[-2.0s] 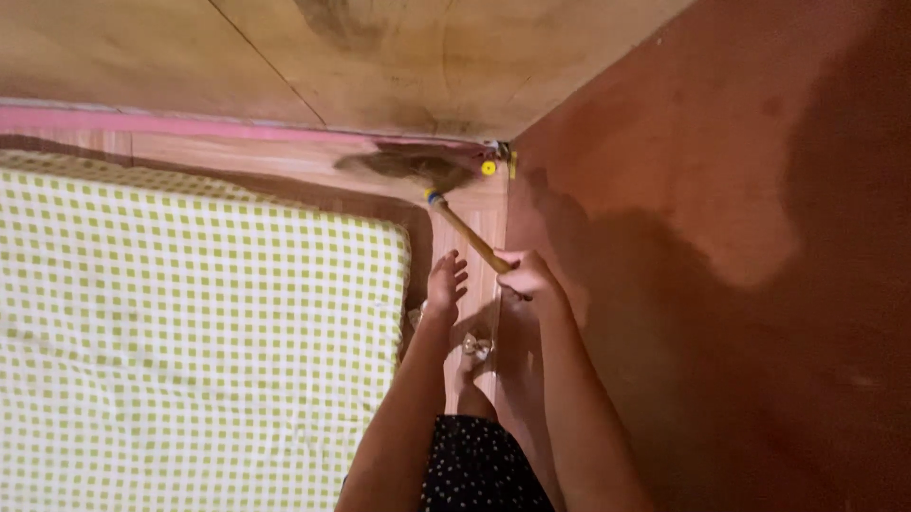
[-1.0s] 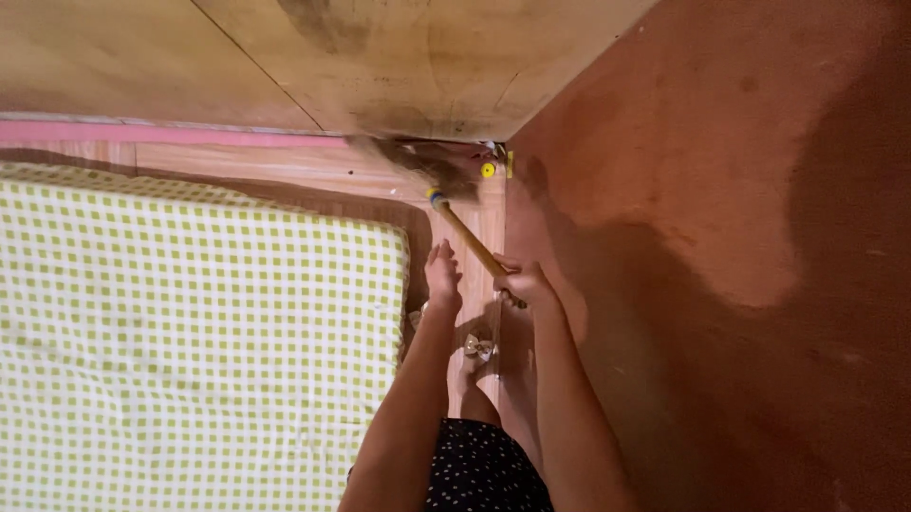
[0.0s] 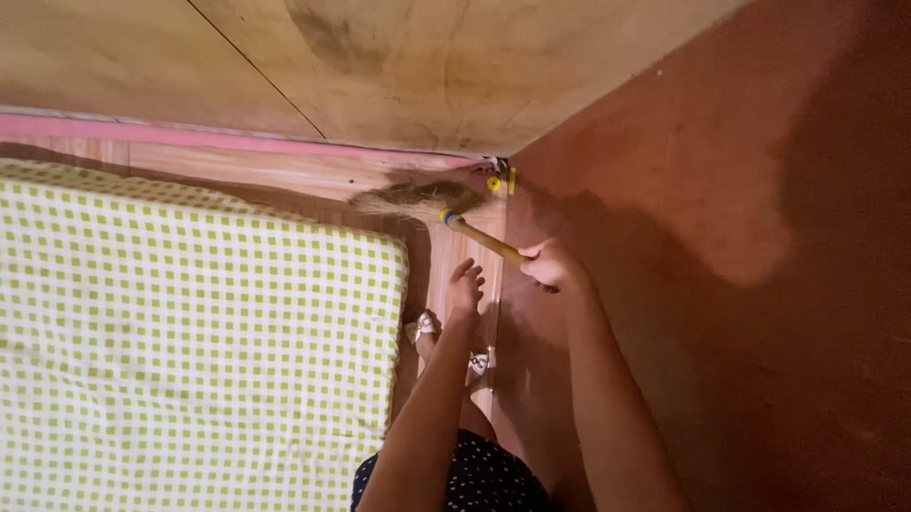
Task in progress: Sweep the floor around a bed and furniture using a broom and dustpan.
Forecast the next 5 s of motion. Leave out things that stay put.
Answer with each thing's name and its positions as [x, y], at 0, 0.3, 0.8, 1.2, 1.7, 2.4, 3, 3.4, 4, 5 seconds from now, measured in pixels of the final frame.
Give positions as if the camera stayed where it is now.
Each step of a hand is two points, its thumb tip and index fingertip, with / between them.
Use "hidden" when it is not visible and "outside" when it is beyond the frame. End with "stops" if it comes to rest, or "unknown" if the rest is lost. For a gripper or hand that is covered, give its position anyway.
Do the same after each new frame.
soft grass broom with wooden handle: [453, 219] [462, 207] [463, 208] [455, 223] [432, 225] [474, 212] [492, 221] [484, 234] [493, 232] [506, 222]
left hand: [476, 270]/[475, 258] [473, 258]/[475, 249] [462, 262]/[464, 252] [460, 260]/[464, 252] [449, 262]/[456, 256] [468, 263]/[465, 250] [481, 267]/[480, 255] [479, 247]/[489, 241] [427, 247]/[437, 245] [452, 232]/[461, 229]
right hand: [523, 267]/[517, 249] [524, 263]/[517, 252] [532, 262]/[528, 247] [516, 271]/[512, 263] [516, 288]/[508, 271] [509, 289]/[499, 267] [568, 227]/[544, 209] [510, 256]/[502, 256] [467, 261]/[467, 260] [494, 239]/[492, 247]

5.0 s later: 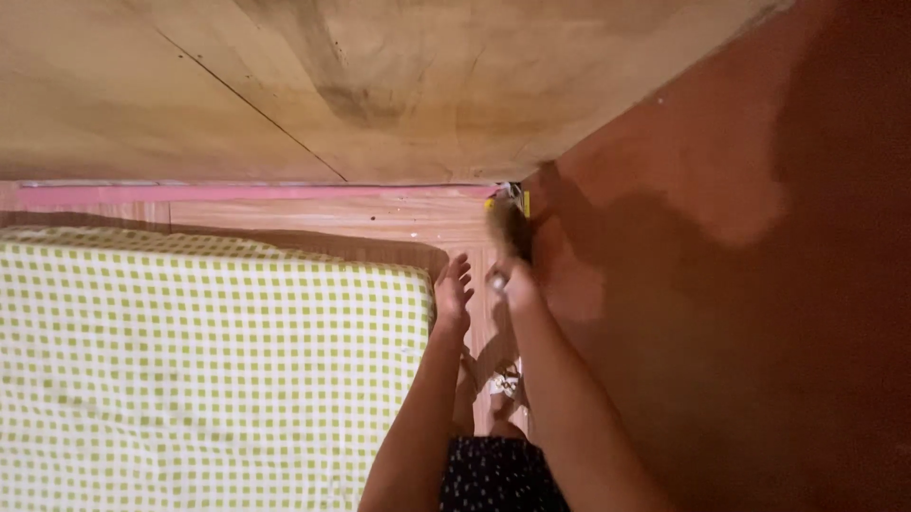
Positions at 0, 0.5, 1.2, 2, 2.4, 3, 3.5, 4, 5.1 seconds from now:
soft grass broom with wooden handle: [507, 242] [510, 236] [507, 237] [505, 254] [495, 252] [483, 249] [484, 252] [501, 251] [483, 257]
small yellow plastic disc: [490, 203] [391, 204] stops
left hand: [452, 258]/[461, 254] [451, 260]/[461, 255] [436, 269]/[449, 262] [439, 272]/[448, 268] [438, 274]/[448, 269] [433, 275]/[445, 270] [426, 284]/[437, 274] [426, 293]/[438, 284] [411, 284]/[424, 276]
right hand: [496, 259]/[495, 268] [503, 263]/[502, 262] [507, 258]/[508, 260] [490, 296]/[490, 298] [481, 294]/[479, 299] [480, 291]/[479, 293] [475, 297]/[470, 301] [489, 302]/[486, 301] [482, 274]/[480, 281]

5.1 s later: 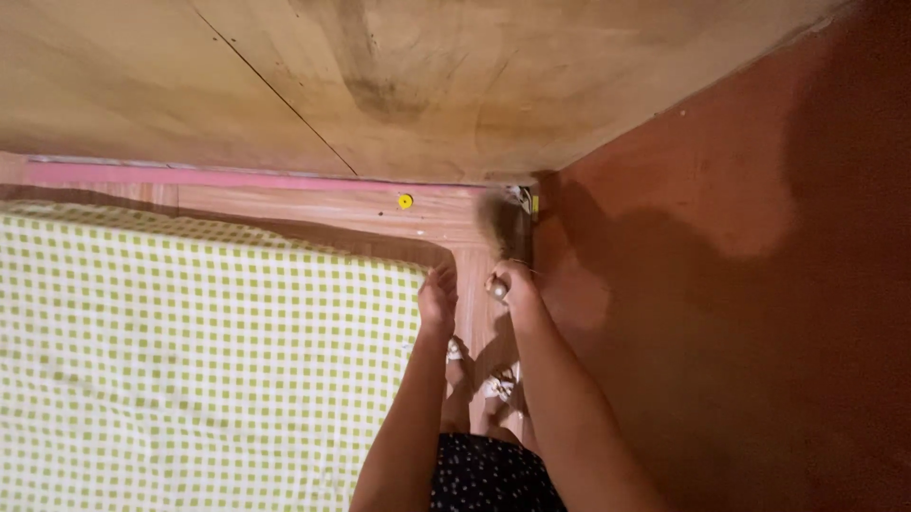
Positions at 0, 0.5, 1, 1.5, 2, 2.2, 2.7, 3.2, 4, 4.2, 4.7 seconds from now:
soft grass broom with wooden handle: [504, 247] [506, 256] [502, 273] [496, 282] [463, 254] [469, 265] [409, 218] [381, 206] [369, 216] [389, 227] [356, 200]
small yellow plastic disc: [406, 201] [406, 201] [406, 201] [406, 201] [406, 201] [406, 201] [223, 201] [160, 215] stops
left hand: [433, 267]/[445, 262] [436, 263]/[450, 255] [426, 276]/[440, 268] [421, 287]/[431, 279] [387, 286]/[398, 274] [383, 285]/[395, 272] [363, 290]/[372, 278] [343, 290]/[354, 275] [350, 254]/[359, 241] [349, 252]/[359, 240] [348, 244]/[354, 235]
right hand: [501, 264]/[499, 270] [501, 283]/[499, 284] [492, 312]/[490, 311] [475, 314]/[477, 315] [475, 310]/[472, 312] [466, 307]/[466, 312] [471, 278]/[472, 277] [439, 246]/[444, 247] [430, 249]/[428, 249] [437, 262]/[438, 260] [423, 237]/[425, 238]

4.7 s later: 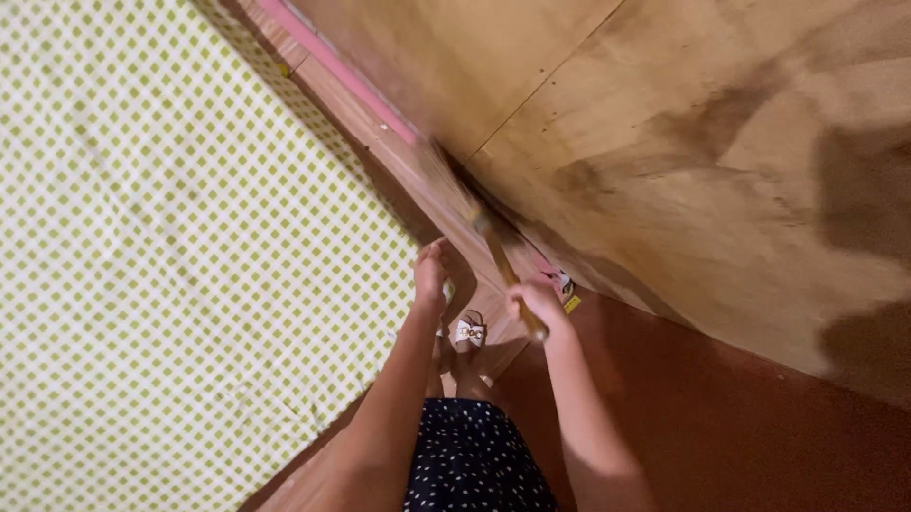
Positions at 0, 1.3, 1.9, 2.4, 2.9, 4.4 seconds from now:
soft grass broom with wooden handle: [481, 223] [435, 209] [391, 134] [383, 138] [340, 140] [333, 90]
left hand: [440, 247]/[449, 242] [401, 242]/[415, 232] [382, 217]/[387, 203] [361, 219]/[367, 205] [330, 175]/[336, 162] [252, 138]/[258, 130]
right hand: [510, 296]/[511, 299] [411, 222]/[418, 226] [443, 196]/[451, 201] [418, 168]/[424, 168] [378, 164]/[377, 171] [365, 130]/[370, 133]

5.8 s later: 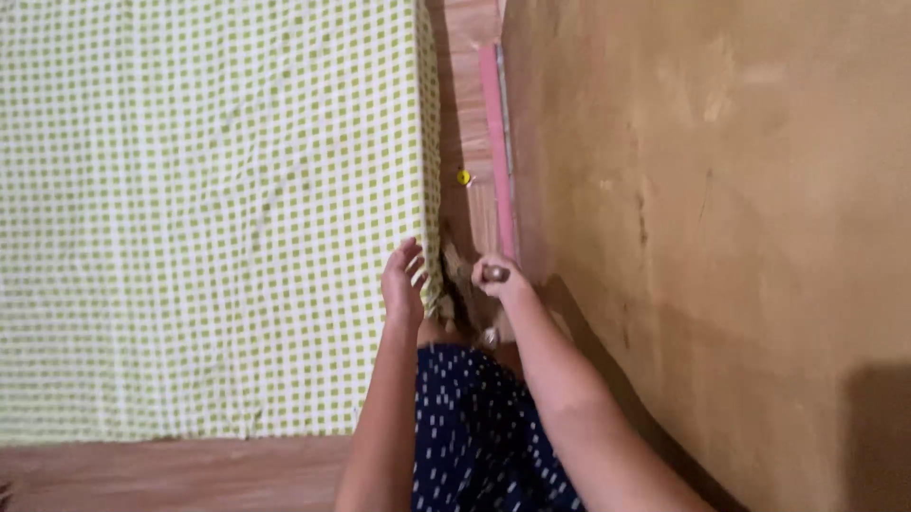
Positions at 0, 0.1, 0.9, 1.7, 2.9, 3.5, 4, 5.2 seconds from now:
soft grass broom with wooden handle: [470, 273] [471, 252] [511, 217] [473, 215] [458, 176] [469, 204] [457, 148] [470, 76]
left hand: [405, 247]/[417, 239] [409, 245]/[422, 244] [442, 220]/[457, 213] [437, 204]/[451, 201] [415, 188]/[430, 186] [436, 207]/[443, 205] [418, 197]/[431, 199] [394, 126]/[419, 131]
right hand: [486, 259]/[490, 265] [482, 240]/[487, 245] [514, 274]/[516, 275] [449, 289]/[442, 289] [442, 197]/[442, 199] [454, 217]/[458, 219] [423, 211]/[421, 213] [439, 146]/[440, 145]

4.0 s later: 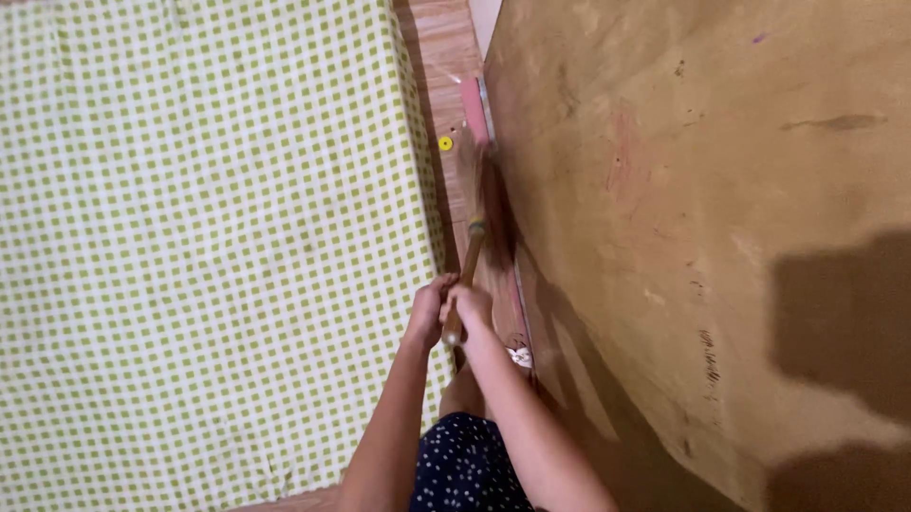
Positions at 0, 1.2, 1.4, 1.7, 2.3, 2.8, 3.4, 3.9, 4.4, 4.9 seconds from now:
soft grass broom with wooden handle: [477, 229] [483, 162] [449, 186] [484, 129] [470, 148] [460, 153] [464, 161] [465, 164] [460, 134] [457, 152]
left hand: [445, 280]/[458, 279] [420, 219]/[437, 215] [418, 201]/[436, 198] [418, 202]/[435, 199] [418, 197]/[438, 192] [445, 181]/[463, 182] [437, 188]/[452, 188] [453, 214]/[462, 219] [459, 208]/[456, 203] [458, 207]/[457, 206]
right hand: [451, 291]/[450, 294] [461, 230]/[463, 230] [460, 230]/[466, 232] [484, 187]/[488, 187] [487, 185]/[489, 182] [483, 234]/[481, 229] [459, 231]/[455, 227] [460, 228]/[455, 234] [452, 224]/[453, 216] [452, 221]/[446, 223]

